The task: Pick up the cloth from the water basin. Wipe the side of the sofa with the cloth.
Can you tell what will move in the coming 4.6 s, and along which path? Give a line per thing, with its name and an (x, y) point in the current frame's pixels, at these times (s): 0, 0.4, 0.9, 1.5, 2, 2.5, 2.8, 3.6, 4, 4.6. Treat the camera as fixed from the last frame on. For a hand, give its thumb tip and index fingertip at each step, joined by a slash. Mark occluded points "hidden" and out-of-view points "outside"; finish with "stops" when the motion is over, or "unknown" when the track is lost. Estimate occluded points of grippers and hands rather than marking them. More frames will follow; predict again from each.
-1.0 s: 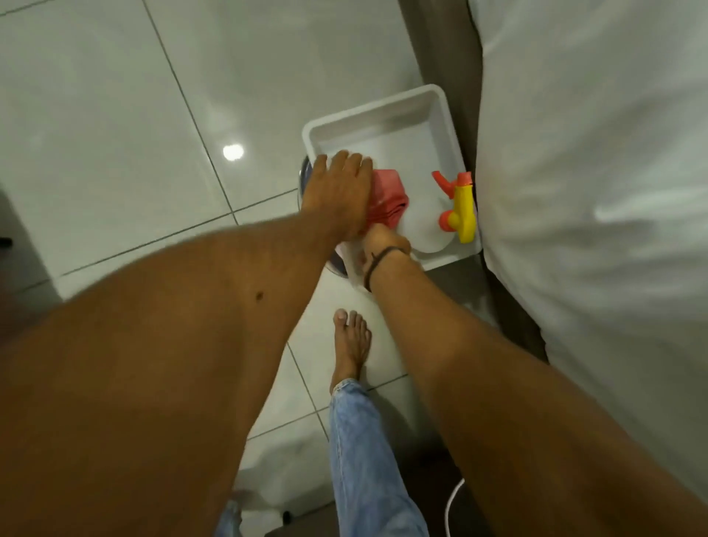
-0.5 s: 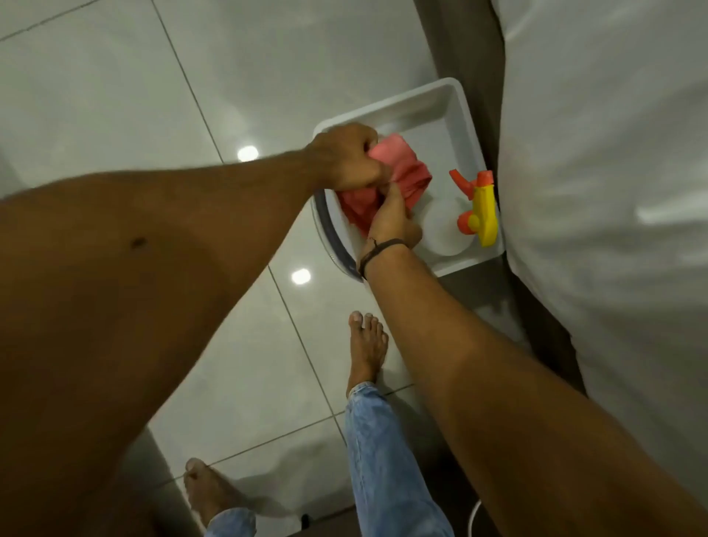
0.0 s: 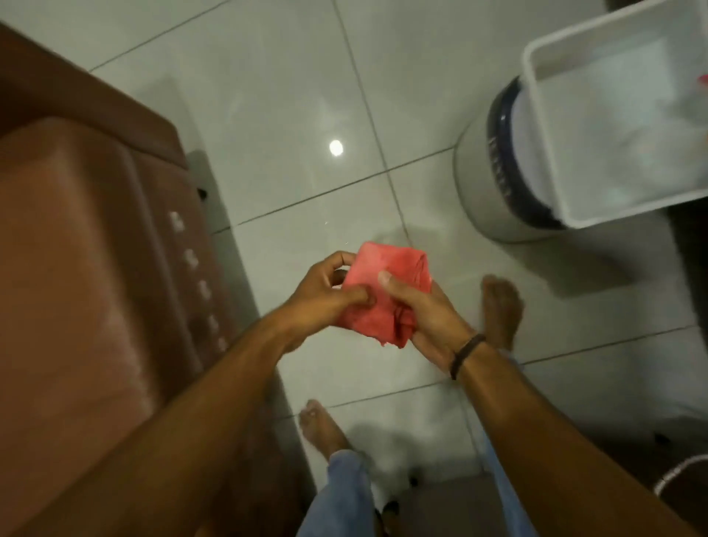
red folded cloth: (386, 293) (276, 401) (234, 332) (208, 349) (200, 334) (191, 292) (208, 245) (194, 250) (164, 207) (164, 158)
left hand: (373, 299)/(373, 274) (167, 372)/(152, 336) (159, 362)/(147, 326) (157, 365)/(142, 327) (93, 274)/(73, 235) (96, 248)/(72, 209) (99, 249)/(78, 213) (61, 175)/(50, 140) (66, 179)/(52, 141) (70, 183)/(54, 145)
right hand: (378, 277)/(372, 266) (268, 394)/(276, 374) (223, 338)/(228, 324) (197, 351)/(202, 328) (187, 338)/(193, 315) (177, 292)/(185, 275) (195, 237)/(199, 233) (182, 247)/(191, 235) (153, 206)/(153, 187) (160, 162)/(154, 147)

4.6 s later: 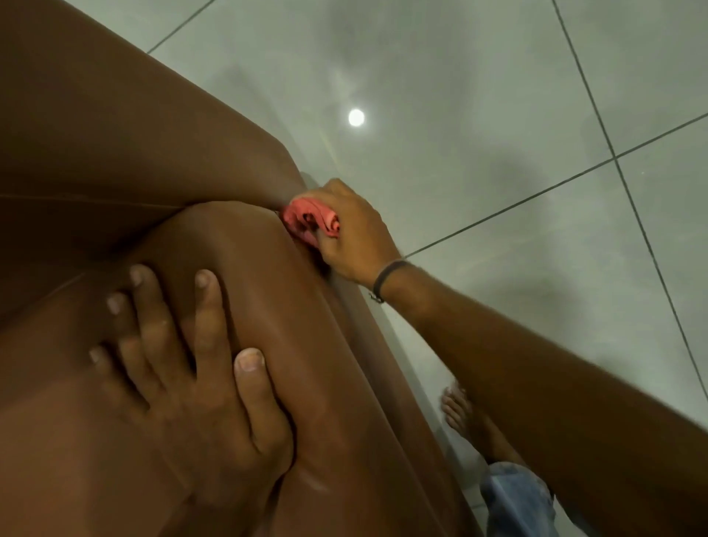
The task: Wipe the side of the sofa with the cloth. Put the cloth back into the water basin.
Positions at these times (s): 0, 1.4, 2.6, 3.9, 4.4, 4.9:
red folded cloth: (310, 219) (447, 370) (445, 461) outside outside outside
left hand: (243, 352)/(192, 277) outside/(325, 523) outside outside outside outside
right hand: (306, 227)/(291, 204) (432, 357)/(419, 333) (522, 438)/(515, 406) outside outside outside

